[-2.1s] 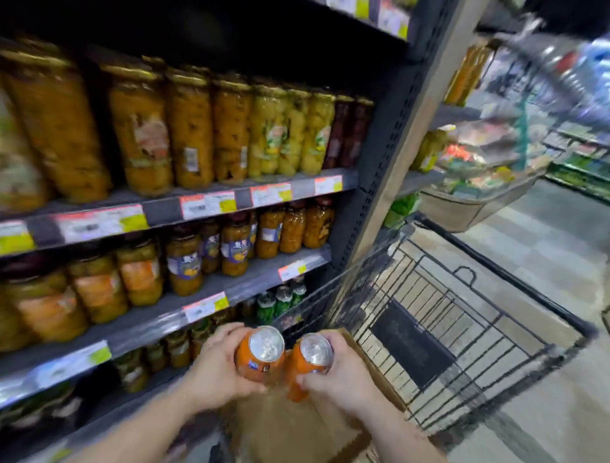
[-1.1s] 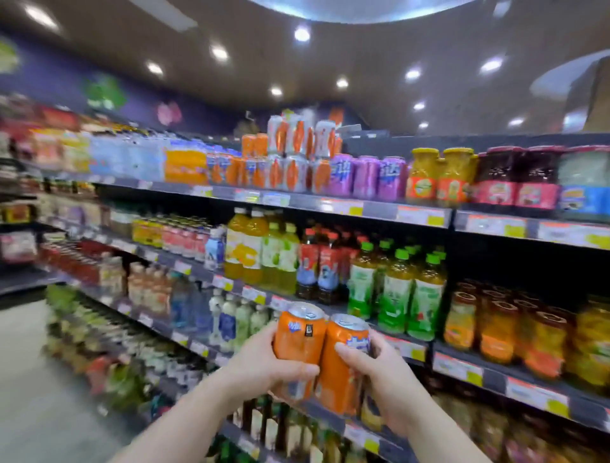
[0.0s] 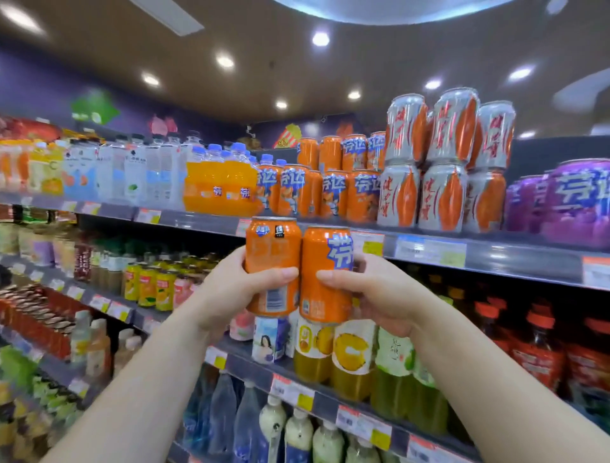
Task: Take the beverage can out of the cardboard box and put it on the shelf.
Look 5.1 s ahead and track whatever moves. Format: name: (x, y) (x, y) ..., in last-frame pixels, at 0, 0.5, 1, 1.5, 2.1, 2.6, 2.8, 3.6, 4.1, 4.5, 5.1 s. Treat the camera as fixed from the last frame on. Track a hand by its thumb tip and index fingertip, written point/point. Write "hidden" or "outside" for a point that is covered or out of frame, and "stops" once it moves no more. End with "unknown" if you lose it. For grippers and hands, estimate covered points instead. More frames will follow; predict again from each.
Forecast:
orange Fanta can: (326, 274) (326, 179) (332, 187) (324, 191) stops
orange Fanta can: (273, 266) (253, 224) (245, 224) (249, 229) (272, 233) (345, 176) (350, 189) (348, 192) (352, 193) (350, 193) (357, 194)
left hand: (301, 268)/(288, 246) (259, 228)/(270, 213) (249, 230)/(264, 215) (255, 234)/(266, 219) (282, 243)/(286, 222) (274, 228)/(282, 205) (276, 225)/(283, 199) (305, 237)/(303, 206) (304, 238)/(302, 208) (302, 239)/(300, 208) (296, 238)/(295, 207)
right hand: (313, 279)/(312, 258) (304, 175)/(323, 175) (305, 183)/(339, 182) (305, 205)/(329, 199) (255, 229)/(276, 221) (332, 170)/(347, 169) (336, 184)/(351, 179) (323, 198)/(369, 182) (326, 199)/(372, 183) (327, 201)/(368, 186) (340, 205)/(370, 188)

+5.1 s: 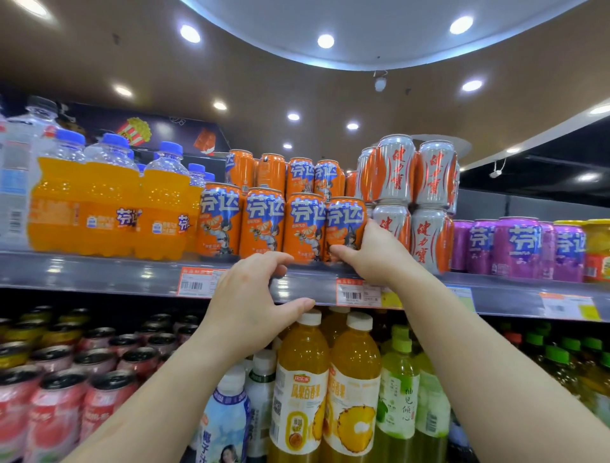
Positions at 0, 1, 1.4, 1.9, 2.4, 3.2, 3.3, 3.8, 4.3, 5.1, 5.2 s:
left hand: (315, 298)/(296, 252) (371, 310)/(349, 269) outside/(575, 371) outside outside outside outside outside outside outside outside
right hand: (330, 244)/(355, 225) (382, 262)/(391, 240) outside outside outside outside outside outside outside outside outside

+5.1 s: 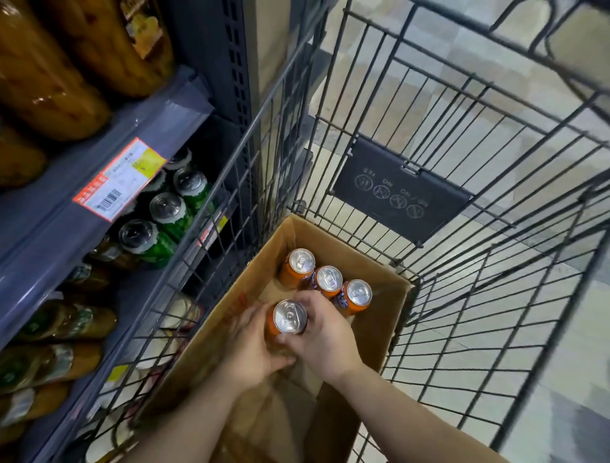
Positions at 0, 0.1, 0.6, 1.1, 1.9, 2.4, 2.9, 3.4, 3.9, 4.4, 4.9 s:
orange Fanta can: (354, 297) (354, 297) (349, 297) (316, 370) hidden hidden hidden hidden hidden hidden hidden
right hand: (277, 339)/(289, 302) (283, 330)/(297, 293) (336, 303)/(364, 277) (341, 312)/(371, 285) unknown

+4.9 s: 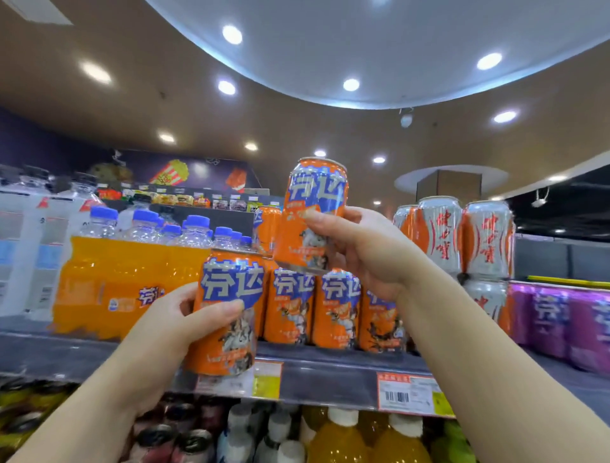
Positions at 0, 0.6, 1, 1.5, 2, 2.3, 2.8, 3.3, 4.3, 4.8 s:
orange Fanta can: (225, 313) (199, 277) (193, 285) (188, 307) (259, 309) (285, 299) (309, 212) (298, 219) (294, 231) hidden
orange Fanta can: (310, 216) (287, 208) (262, 219) (261, 219) (260, 212) stops
left hand: (236, 319)/(247, 290) (216, 286)/(223, 256) (212, 293)/(219, 266) (216, 301)/(213, 290) (289, 321)/(256, 271) (300, 327)/(278, 269) (282, 337)/(258, 280) (273, 344)/(254, 280) (296, 355)/(275, 323) outside
right hand: (306, 221)/(301, 219) (271, 205)/(281, 210) (242, 214)/(258, 221) (239, 239)/(253, 224) (250, 297)/(250, 289) (284, 280)/(281, 272) (303, 193)/(308, 207) (288, 229)/(299, 220) (339, 318)/(338, 294) outside

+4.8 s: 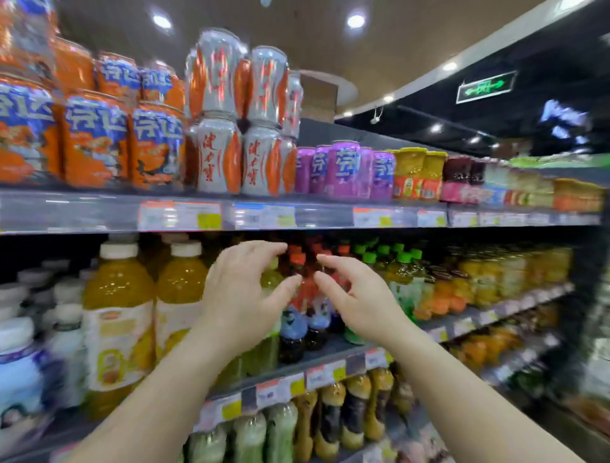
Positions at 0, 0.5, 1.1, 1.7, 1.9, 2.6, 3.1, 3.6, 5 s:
orange Fanta can: hidden (604, 425) (604, 425) (604, 425) (604, 425) (604, 425) (607, 425) (607, 381) outside
left hand: (297, 277)/(286, 248) (581, 379)/(541, 341) outside outside outside outside/(604, 398) outside/(602, 416) outside/(599, 372) outside
right hand: (314, 274)/(313, 254) (575, 382)/(569, 356) outside outside outside outside outside outside outside

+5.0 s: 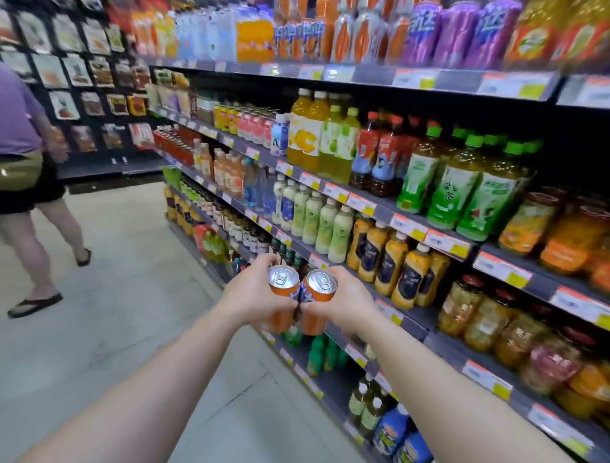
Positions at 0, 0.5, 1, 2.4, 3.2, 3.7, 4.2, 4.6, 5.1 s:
orange Fanta can: (316, 301) (273, 205) (261, 164) (282, 20) (292, 25) outside outside stops
orange Fanta can: (282, 298) (246, 205) (243, 163) (265, 46) (271, 39) (261, 44) (258, 47) (264, 53) (264, 51)
left hand: (297, 303)/(277, 257) (257, 204)/(245, 179) (248, 158)/(250, 141) (260, 29)/(275, 21) (276, 27)/(276, 16) (262, 29)/(271, 21) (259, 32)/(268, 24) (265, 38)/(273, 31) (262, 35)/(275, 29)
right hand: (298, 305)/(319, 272) (260, 202)/(278, 187) (254, 154)/(266, 148) (273, 3)/(294, 6) (287, 3)/(304, 7) outside outside outside outside

